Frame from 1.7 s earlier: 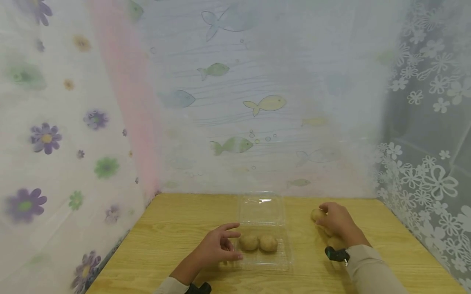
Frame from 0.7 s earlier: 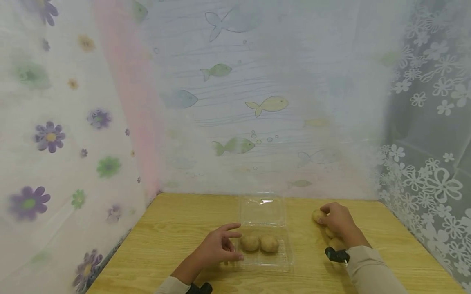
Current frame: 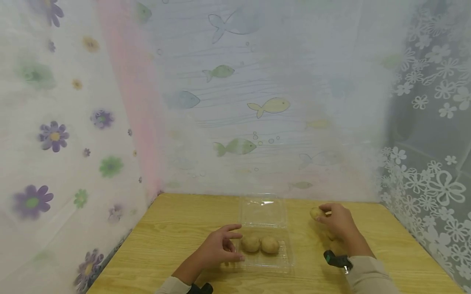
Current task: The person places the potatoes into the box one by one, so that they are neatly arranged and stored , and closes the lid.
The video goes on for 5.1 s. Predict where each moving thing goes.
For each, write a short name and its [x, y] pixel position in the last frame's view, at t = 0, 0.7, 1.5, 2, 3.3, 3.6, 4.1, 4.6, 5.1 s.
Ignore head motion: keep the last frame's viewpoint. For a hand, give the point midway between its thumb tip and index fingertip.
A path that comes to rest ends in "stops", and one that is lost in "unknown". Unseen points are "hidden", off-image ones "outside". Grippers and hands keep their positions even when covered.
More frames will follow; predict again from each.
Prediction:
small yellow potato: [317, 214] [314, 215] [303, 209] [292, 212] [275, 226] [270, 230] [262, 240] [256, 247] [252, 251]
right hand: [315, 213] [312, 214] [302, 208] [292, 211] [272, 226] [267, 230] [259, 239] [254, 248] [251, 253]

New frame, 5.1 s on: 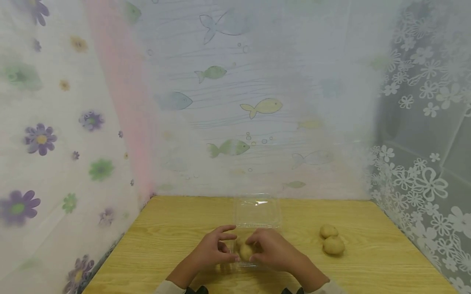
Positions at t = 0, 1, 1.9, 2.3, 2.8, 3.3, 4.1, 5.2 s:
right hand: [245, 253] [243, 254] [242, 257] [243, 259] [242, 258] [243, 257] [242, 257] [254, 248]

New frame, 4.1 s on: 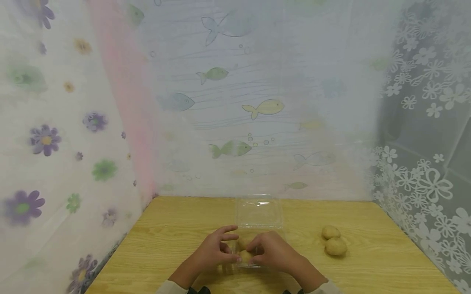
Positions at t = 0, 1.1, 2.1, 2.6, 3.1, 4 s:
right hand: [244, 258] [256, 249] [284, 223] [295, 218] [304, 217] [315, 222]

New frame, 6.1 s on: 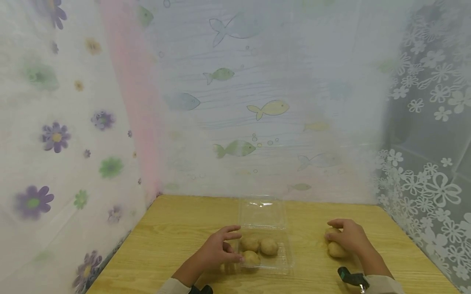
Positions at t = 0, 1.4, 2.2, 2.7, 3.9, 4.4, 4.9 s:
small yellow potato: [333, 234] [332, 225] [327, 220] [319, 219] [302, 225] [293, 231] [286, 238]
right hand: [324, 228] [322, 222] [316, 220] [309, 218] [295, 225] [285, 233] [278, 240]

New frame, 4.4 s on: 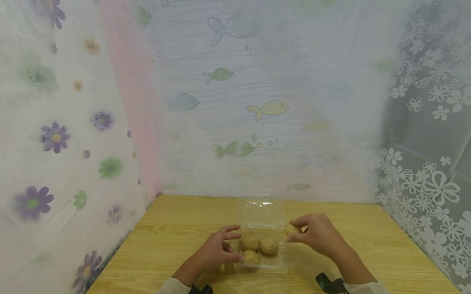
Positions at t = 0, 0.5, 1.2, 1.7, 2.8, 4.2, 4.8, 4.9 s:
small yellow potato: [292, 230] [285, 237] [278, 245] [275, 249] [272, 257] stops
right hand: [284, 232] [277, 239] [275, 252] [272, 257] [265, 259] stops

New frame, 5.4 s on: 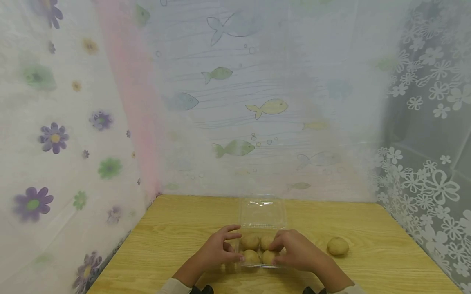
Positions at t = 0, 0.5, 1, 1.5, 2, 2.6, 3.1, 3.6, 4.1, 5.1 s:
right hand: [266, 257] [266, 257] [266, 255] [279, 252] [301, 239] [321, 232] [334, 237] [335, 243] [334, 243] [328, 237]

